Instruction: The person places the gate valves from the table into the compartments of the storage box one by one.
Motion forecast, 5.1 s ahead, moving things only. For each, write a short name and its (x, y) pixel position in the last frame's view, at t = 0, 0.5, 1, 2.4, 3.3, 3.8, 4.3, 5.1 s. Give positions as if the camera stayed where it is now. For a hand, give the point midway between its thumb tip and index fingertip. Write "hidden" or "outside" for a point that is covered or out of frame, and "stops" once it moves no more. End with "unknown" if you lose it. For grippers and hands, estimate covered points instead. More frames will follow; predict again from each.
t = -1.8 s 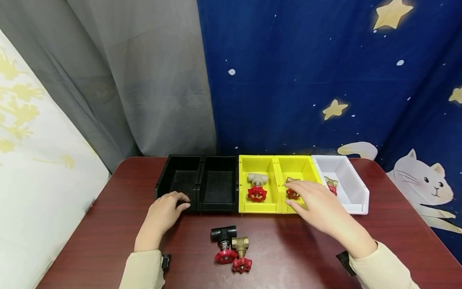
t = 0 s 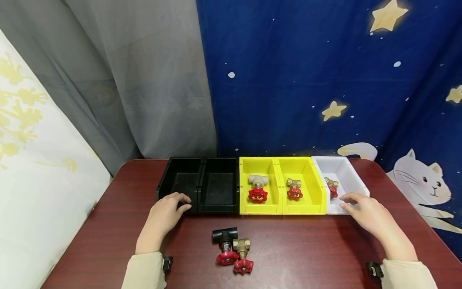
left hand: (185, 205) (185, 200) (191, 199) (231, 243) stops

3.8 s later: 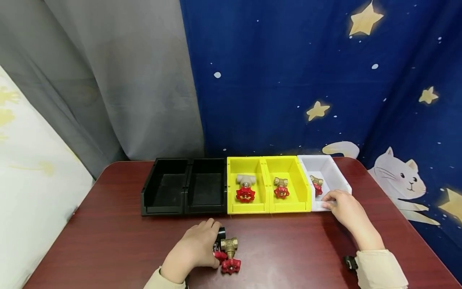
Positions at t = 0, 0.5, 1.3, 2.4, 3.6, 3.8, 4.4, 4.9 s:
black gate valve with red handwheel: (218, 245) (217, 245) (215, 245) (214, 212) (214, 187) stops
left hand: (215, 248) (215, 246) (216, 244) (214, 208) (210, 185) (209, 186) (210, 189) (210, 190)

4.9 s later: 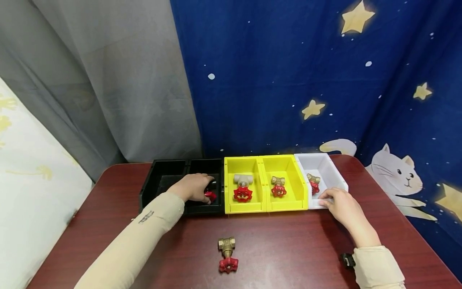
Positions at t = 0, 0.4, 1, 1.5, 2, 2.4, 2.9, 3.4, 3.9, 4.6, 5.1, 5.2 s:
brass gate valve with red handwheel: (227, 254) (227, 254) (227, 254) (227, 254) (227, 254) (227, 254) (230, 256) (229, 258) (229, 259) (229, 264) (216, 261) (212, 260)
left hand: (208, 191) (209, 188) (211, 195) (220, 220) (226, 238) (229, 248) (234, 256) (233, 258) (233, 259) (233, 265) (221, 257) (217, 255)

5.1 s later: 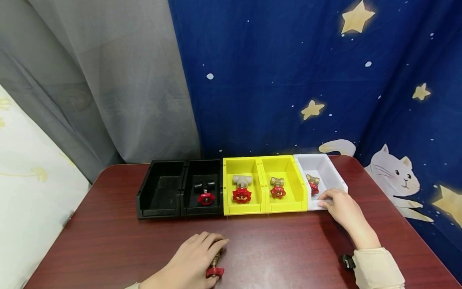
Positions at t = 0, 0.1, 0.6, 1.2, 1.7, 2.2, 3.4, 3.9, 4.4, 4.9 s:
brass gate valve with red handwheel: (215, 263) (211, 262) (196, 261) (179, 251) (165, 241) (159, 224) (162, 197) (167, 191) stops
left hand: (220, 259) (216, 258) (201, 254) (183, 244) (170, 233) (164, 217) (163, 194) (168, 189) stops

